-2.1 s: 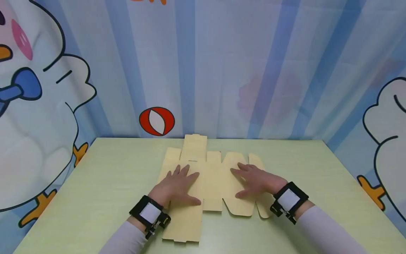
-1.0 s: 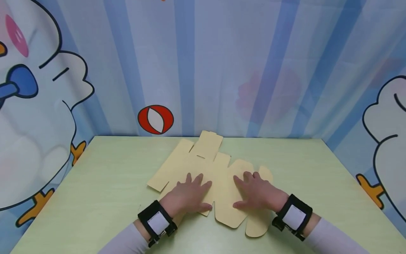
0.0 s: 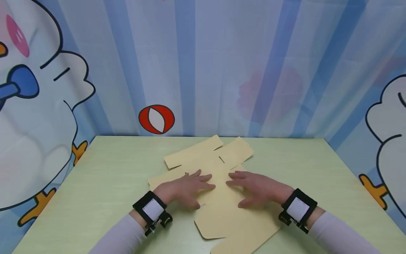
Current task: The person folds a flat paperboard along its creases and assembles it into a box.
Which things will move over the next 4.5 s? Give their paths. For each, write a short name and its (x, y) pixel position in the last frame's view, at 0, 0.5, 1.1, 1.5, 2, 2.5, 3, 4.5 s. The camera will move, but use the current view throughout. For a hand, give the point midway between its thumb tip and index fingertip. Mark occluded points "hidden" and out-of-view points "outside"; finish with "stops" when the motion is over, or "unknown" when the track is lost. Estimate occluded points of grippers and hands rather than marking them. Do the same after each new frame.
tan paperboard box blank: (218, 183) (218, 182) (219, 180) (221, 179) (220, 179) (221, 180) (221, 178) (220, 170)
left hand: (207, 191) (200, 181) (213, 186) (217, 195) (217, 196) unknown
right hand: (231, 188) (229, 190) (228, 186) (231, 177) (242, 152) (242, 153) (243, 148) (247, 139)

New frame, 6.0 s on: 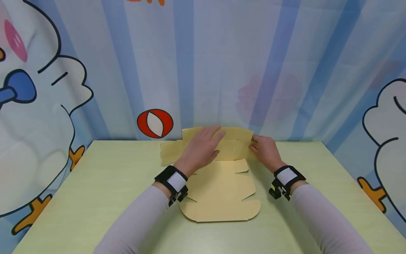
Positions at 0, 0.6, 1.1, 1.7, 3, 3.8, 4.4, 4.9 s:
right hand: (247, 145) (247, 144) (245, 143) (245, 143) (245, 140) (234, 149) stops

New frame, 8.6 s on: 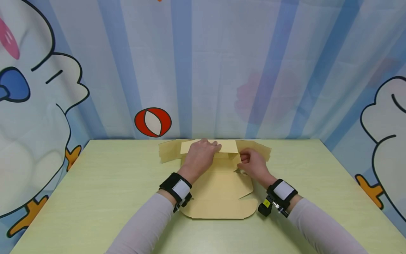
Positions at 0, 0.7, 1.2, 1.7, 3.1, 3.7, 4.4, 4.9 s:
right hand: (236, 157) (227, 161) (228, 165) (226, 162) (245, 146) (251, 145) (249, 153) (249, 157)

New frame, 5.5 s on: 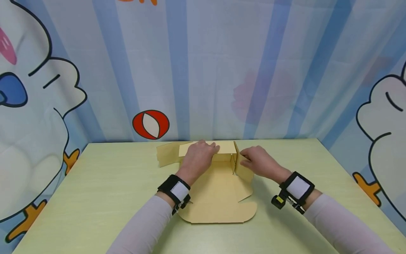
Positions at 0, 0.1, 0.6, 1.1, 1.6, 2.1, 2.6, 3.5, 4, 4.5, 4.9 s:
right hand: (241, 159) (241, 160) (237, 162) (236, 162) (229, 160) (227, 155) (228, 153) (230, 152) stops

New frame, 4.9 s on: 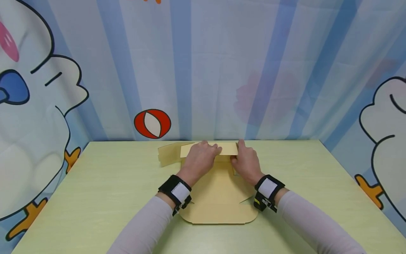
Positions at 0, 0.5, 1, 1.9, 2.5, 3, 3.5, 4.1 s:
tan paperboard box blank: (214, 177) (214, 177) (215, 177) (219, 177) (221, 178) (225, 178) stops
left hand: (216, 150) (216, 150) (216, 150) (206, 150) (206, 150) (210, 151) stops
right hand: (233, 150) (231, 147) (224, 148) (229, 147) (226, 148) (221, 150) stops

